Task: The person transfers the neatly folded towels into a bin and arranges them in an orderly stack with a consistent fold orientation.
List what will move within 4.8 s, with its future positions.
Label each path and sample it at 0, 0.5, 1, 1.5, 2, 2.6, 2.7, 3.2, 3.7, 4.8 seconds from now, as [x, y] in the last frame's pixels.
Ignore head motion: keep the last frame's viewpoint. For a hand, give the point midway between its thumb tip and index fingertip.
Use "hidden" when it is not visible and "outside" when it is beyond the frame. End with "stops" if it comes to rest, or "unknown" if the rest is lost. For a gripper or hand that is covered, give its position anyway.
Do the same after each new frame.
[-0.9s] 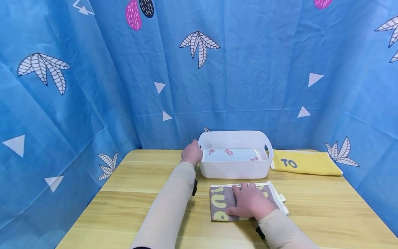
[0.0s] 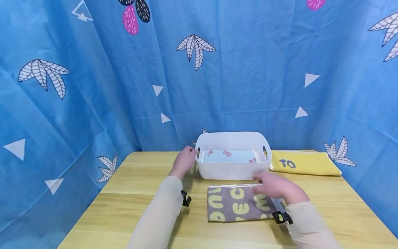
purple towel with yellow letters: [243, 203] [243, 203] [242, 203] [240, 203] [239, 200] [237, 193] [236, 191] [235, 181] [233, 170] [231, 147]
left hand: [193, 151] [198, 180] [206, 203] [204, 204] [204, 200] [201, 192] [201, 190] [200, 180] [199, 168] [199, 145]
right hand: [249, 187] [270, 192] [270, 198] [269, 200] [266, 197] [264, 189] [264, 187] [263, 176] [263, 167] [258, 144]

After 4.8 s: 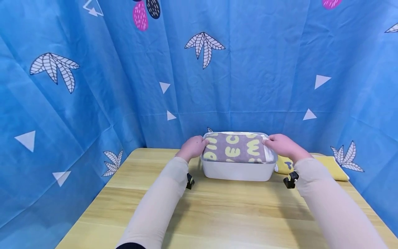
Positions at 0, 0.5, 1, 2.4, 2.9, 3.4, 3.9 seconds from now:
purple towel with yellow letters: [237, 147] [236, 148] [237, 149] [235, 157] stops
left hand: [204, 144] [205, 145] [206, 147] [200, 144] [202, 151] stops
right hand: [265, 145] [262, 146] [262, 147] [261, 148] [261, 148] [264, 143] [284, 148]

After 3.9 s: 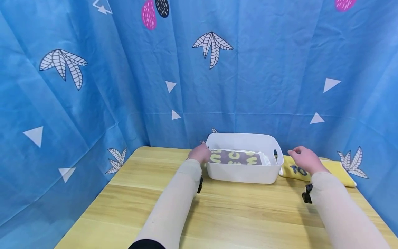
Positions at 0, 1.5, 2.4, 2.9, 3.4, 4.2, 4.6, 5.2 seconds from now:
yellow towel with TO lettering: [325, 169] hidden [317, 181] hidden hidden [274, 207] [255, 207] [249, 205]

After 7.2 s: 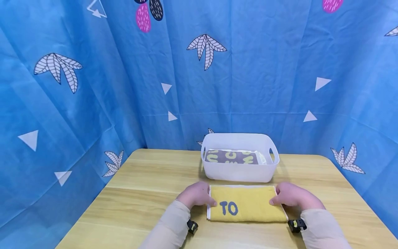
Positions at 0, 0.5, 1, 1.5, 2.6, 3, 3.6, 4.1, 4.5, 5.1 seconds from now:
yellow towel with TO lettering: [245, 203] [245, 203] [245, 202] [242, 194] [240, 176] [239, 167] [240, 151] stops
left hand: [209, 203] [208, 203] [208, 200] [207, 192] [204, 173] [205, 164] [207, 149] stops
right hand: [273, 202] [273, 204] [272, 202] [269, 194] [268, 171] [267, 163] [265, 148] [263, 142] [263, 147] [262, 148]

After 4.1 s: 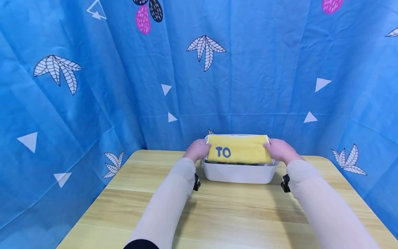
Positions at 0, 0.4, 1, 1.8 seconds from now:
yellow towel with TO lettering: [239, 149] [238, 149] [237, 150] [239, 157]

